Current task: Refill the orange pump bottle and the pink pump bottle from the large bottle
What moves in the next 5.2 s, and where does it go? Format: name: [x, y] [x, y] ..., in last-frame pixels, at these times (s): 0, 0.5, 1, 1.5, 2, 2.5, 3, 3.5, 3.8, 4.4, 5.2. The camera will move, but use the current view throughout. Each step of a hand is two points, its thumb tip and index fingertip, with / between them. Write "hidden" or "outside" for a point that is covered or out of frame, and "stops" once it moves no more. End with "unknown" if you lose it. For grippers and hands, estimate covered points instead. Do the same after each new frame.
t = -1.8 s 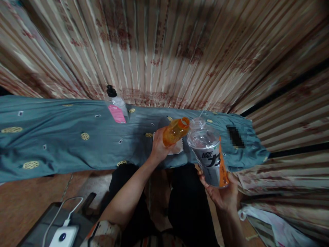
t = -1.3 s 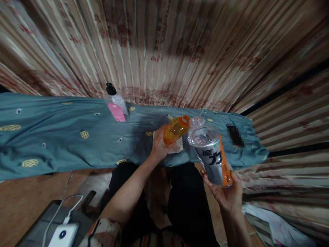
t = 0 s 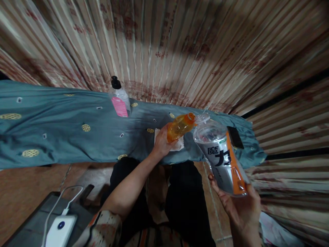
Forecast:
orange translucent pump bottle: [180, 127] [180, 127] [175, 126] stops
large clear bottle with silver and orange label: [221, 157] [224, 158] [220, 157] [220, 160] [220, 160] [220, 161] [222, 161] [223, 161] [223, 161] stops
right hand: [246, 180]/[230, 165] [249, 182]/[235, 169] [250, 182]/[229, 168] [248, 188]/[231, 173] [242, 188]/[232, 171] [242, 188]/[231, 172] [247, 190]/[232, 169] [245, 189]/[233, 170] [247, 190]/[230, 173] [249, 194]/[234, 173] [257, 197]/[237, 174]

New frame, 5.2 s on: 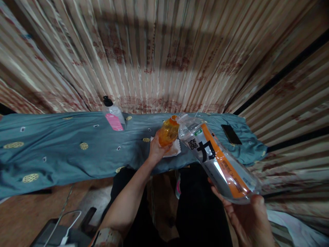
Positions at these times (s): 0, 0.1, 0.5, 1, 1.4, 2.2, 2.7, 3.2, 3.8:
right hand: [251, 188]/[233, 169] [251, 188]/[233, 170] [253, 191]/[232, 172] [252, 190]/[233, 172] [249, 192]/[236, 174] [248, 192]/[236, 174] [251, 193]/[235, 171] [251, 194]/[235, 172] [247, 197]/[234, 177]

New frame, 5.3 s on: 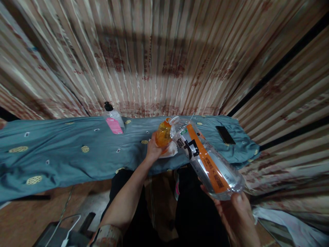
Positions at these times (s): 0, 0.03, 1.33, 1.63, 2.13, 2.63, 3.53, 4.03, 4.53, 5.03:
right hand: [230, 188]/[223, 169] [230, 188]/[223, 169] [229, 189]/[223, 168] [230, 188]/[221, 168] [229, 188]/[222, 168] [229, 191]/[223, 172] [232, 188]/[223, 173] [228, 189]/[228, 172] [223, 189]/[221, 172] [219, 191]/[218, 176]

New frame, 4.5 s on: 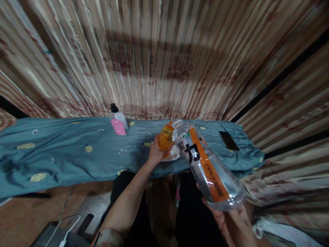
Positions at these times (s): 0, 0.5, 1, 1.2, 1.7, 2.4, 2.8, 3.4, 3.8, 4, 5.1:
right hand: [228, 197]/[226, 179] [223, 199]/[222, 183] [224, 198]/[222, 181] [225, 197]/[223, 179] [218, 195]/[222, 177] [222, 199]/[223, 180] stops

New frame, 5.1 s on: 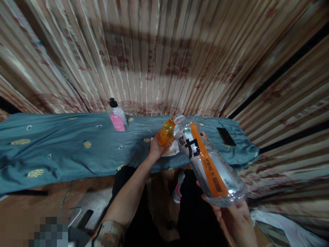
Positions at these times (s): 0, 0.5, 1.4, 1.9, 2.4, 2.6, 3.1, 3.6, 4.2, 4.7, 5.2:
right hand: [221, 189]/[223, 173] [222, 189]/[222, 173] [224, 189]/[226, 174] [223, 188]/[224, 172] [224, 187]/[222, 173] [225, 187]/[224, 173] [221, 189]/[220, 176] [222, 186]/[222, 172] [222, 189]/[221, 174] [223, 189]/[216, 177] [221, 191]/[216, 177]

